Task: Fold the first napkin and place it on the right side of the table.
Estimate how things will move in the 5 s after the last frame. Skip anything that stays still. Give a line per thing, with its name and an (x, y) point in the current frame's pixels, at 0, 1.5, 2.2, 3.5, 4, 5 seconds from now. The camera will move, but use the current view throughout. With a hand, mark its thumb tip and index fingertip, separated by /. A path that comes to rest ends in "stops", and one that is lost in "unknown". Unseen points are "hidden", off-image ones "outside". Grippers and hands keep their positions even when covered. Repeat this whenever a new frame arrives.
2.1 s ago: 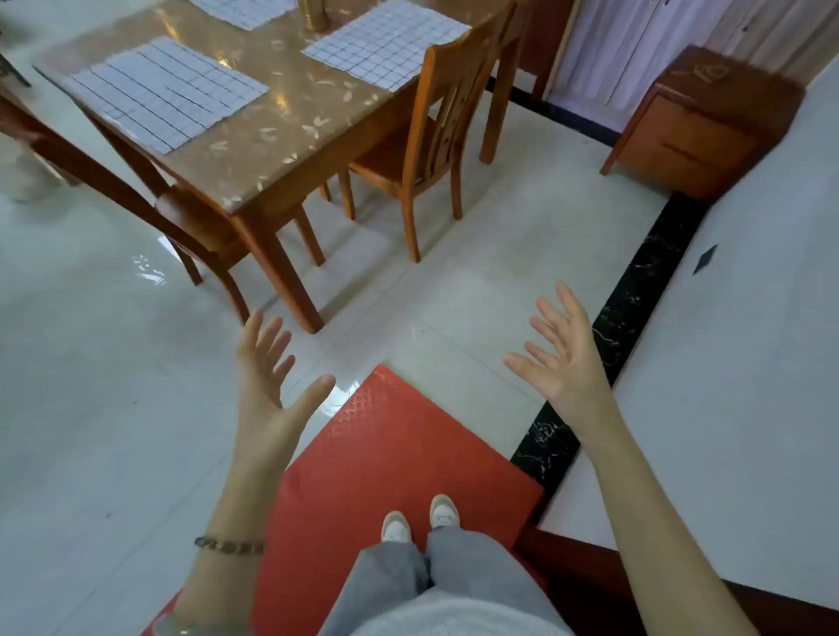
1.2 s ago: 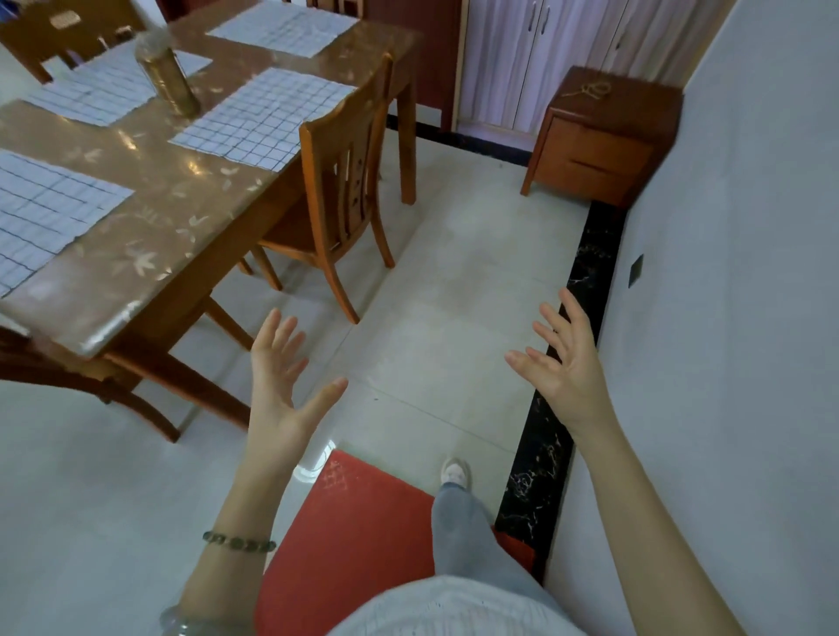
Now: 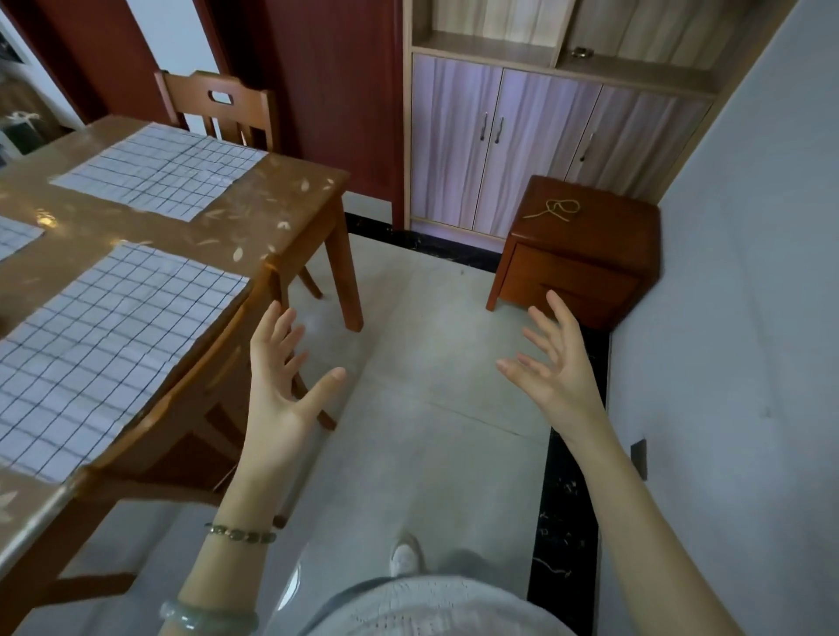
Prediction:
white grid-patterned napkin: (160, 169) (160, 169) (160, 169) (160, 169) (160, 169) (183, 187)
left hand: (346, 366)/(283, 296) (370, 62)/(332, 50) (303, 36)/(266, 32) (205, 56)/(183, 50) (205, 86)/(185, 82) (184, 209)/(196, 220)
right hand: (495, 360)/(546, 291) (418, 67)/(420, 41) (332, 28)/(322, 11) (176, 29)/(132, 13) (143, 55)/(98, 46) (73, 180)/(55, 190)

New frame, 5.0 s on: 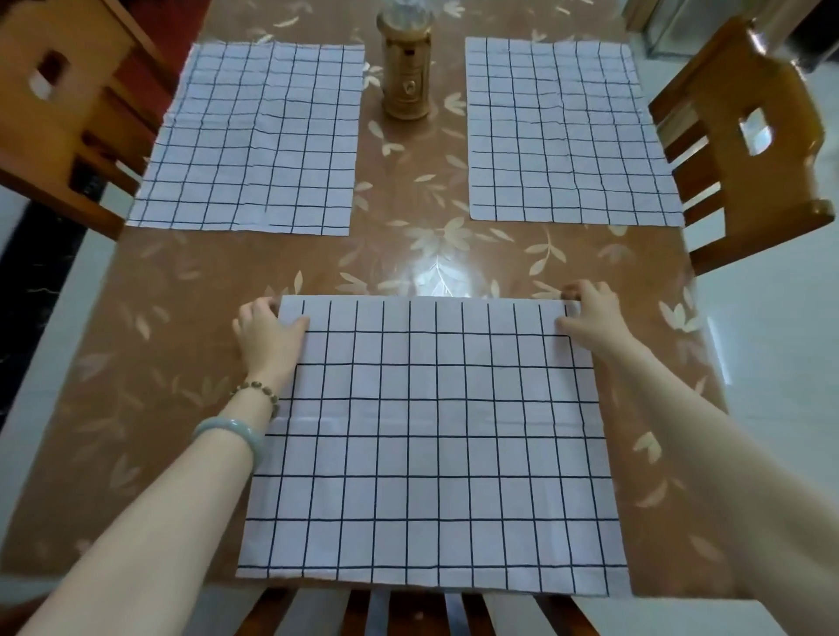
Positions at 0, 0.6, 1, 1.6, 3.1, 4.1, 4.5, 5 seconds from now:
white grid-patterned napkin: (434, 435) (424, 405) (420, 404) (418, 433) (419, 441) (425, 436) stops
left hand: (306, 314)/(274, 303) (281, 287)/(271, 285) (224, 334)/(225, 334) (242, 500)/(245, 509) (263, 372)/(262, 370) (342, 410)/(312, 371) (345, 424)/(304, 386) (347, 430)/(297, 391)
right hand: (561, 324)/(563, 295) (566, 292)/(576, 286) (617, 332)/(614, 324) (615, 503)/(590, 495) (576, 380)/(576, 385) (510, 407)/(522, 379) (472, 408)/(477, 375) (431, 423)/(437, 388)

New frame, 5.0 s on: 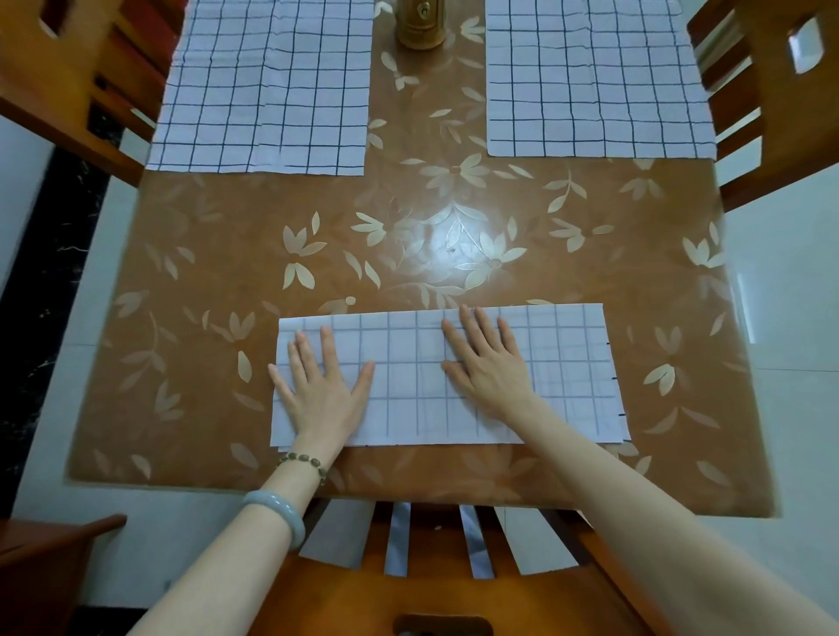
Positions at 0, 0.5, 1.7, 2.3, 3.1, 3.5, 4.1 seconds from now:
white grid-patterned napkin: (443, 375) (445, 376) (445, 379) (364, 381) (443, 384) stops
left hand: (367, 362)/(320, 326) (423, 348)/(399, 306) (317, 362)/(308, 362) (215, 345)/(204, 340) (463, 346)/(462, 348) (527, 388)/(499, 345) (424, 374)/(396, 320)
right hand: (447, 356)/(453, 326) (446, 353)/(455, 322) (456, 393)/(449, 350) (370, 403)/(371, 341) (484, 337)/(472, 336) (500, 358)/(496, 358) (504, 357)/(505, 357)

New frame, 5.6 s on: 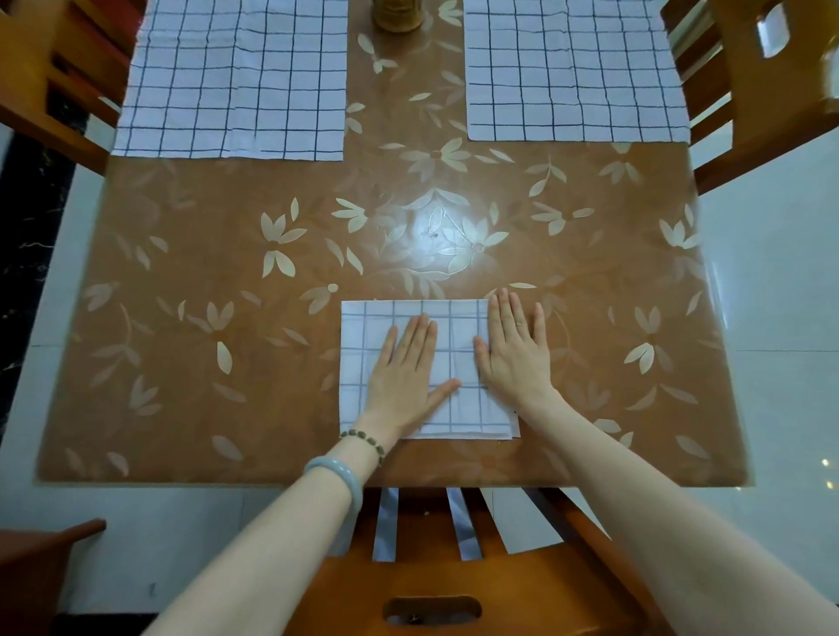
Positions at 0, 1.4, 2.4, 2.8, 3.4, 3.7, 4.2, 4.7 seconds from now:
white grid-patterned napkin: (427, 368) (426, 369) (429, 369) (436, 369) (465, 368) (470, 366) stops
left hand: (457, 374)/(426, 320) (350, 353)/(303, 324) (372, 397)/(379, 372) (390, 397)/(400, 347) (464, 394)/(456, 325) (497, 394)/(469, 332) (457, 350)/(450, 308) (464, 360)/(451, 311)
right hand: (480, 335)/(499, 302) (474, 370)/(490, 321) (421, 410)/(426, 322) (427, 409)/(429, 302) (447, 375)/(444, 325) (498, 335)/(494, 345) (506, 357)/(502, 367) (515, 343)/(513, 322)

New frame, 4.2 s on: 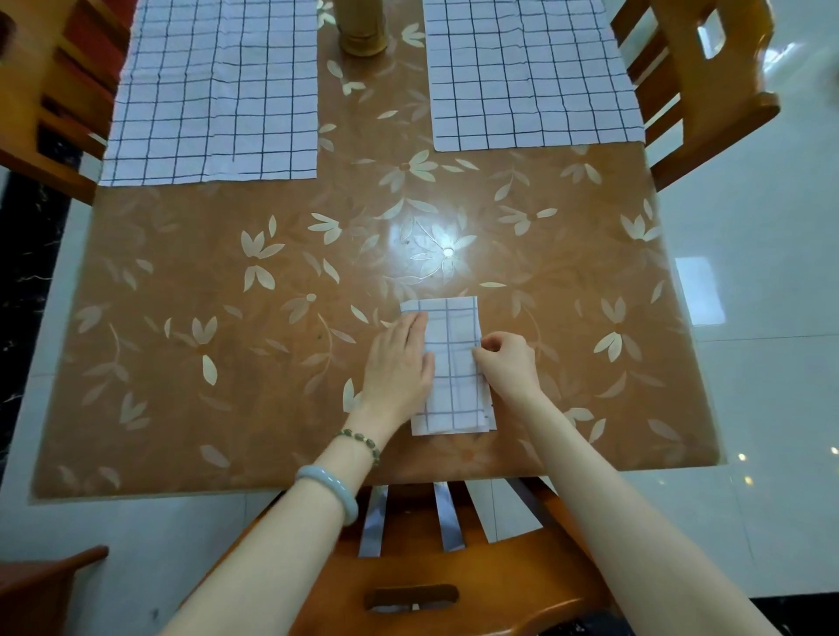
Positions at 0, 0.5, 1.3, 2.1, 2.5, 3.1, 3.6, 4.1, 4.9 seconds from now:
white grid-patterned napkin: (447, 366) (448, 367) (447, 367) (448, 367) (447, 366) (446, 366) (445, 366) (450, 390) (494, 402)
left hand: (429, 348)/(421, 309) (438, 358)/(424, 313) (421, 393)/(416, 349) (446, 367)/(422, 313) (436, 427)/(412, 374) (447, 373)/(424, 313) (439, 307)/(424, 291) (445, 345)/(440, 346) (422, 377)/(426, 381)
right hand: (478, 353)/(476, 363) (486, 339)/(483, 319) (458, 335)/(462, 310) (458, 338)/(461, 305) (458, 334)/(460, 308) (467, 389)/(474, 349) (472, 392)/(480, 372) (464, 384)/(484, 330) (563, 436)/(566, 422)

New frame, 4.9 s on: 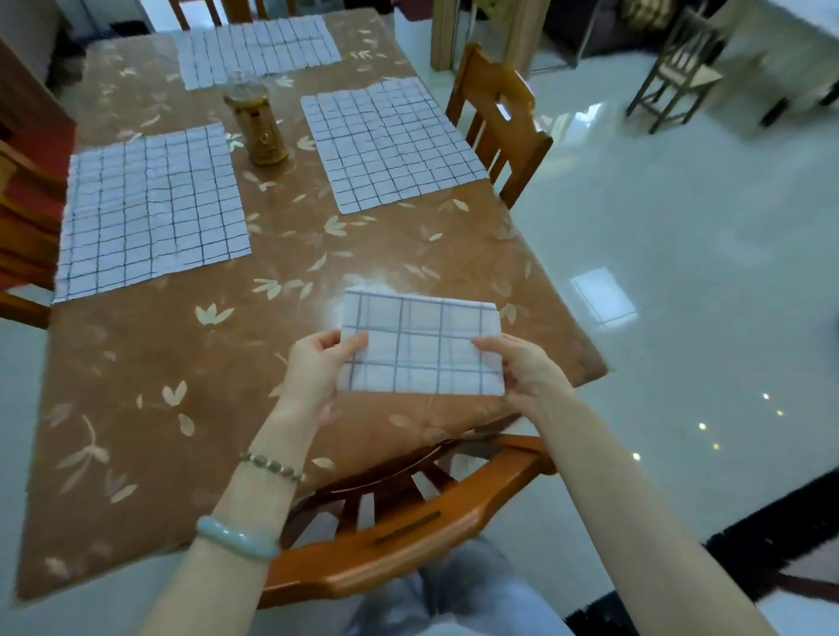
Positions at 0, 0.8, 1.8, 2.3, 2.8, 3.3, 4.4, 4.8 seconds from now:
white grid-patterned napkin: (421, 344) (686, 294) (658, 113) (591, 47) outside outside (379, 48) (380, 54)
left hand: (365, 337)/(369, 338) (637, 283)/(637, 287) (624, 107)/(624, 114) (567, 42)/(567, 47) outside outside (403, 46)/(405, 45) (398, 51)/(410, 58)
right hand: (470, 348)/(471, 341) (727, 303)/(726, 297) (688, 119)/(686, 114) (615, 47)/(606, 53) outside outside (352, 46)/(353, 51) (353, 55)/(344, 51)

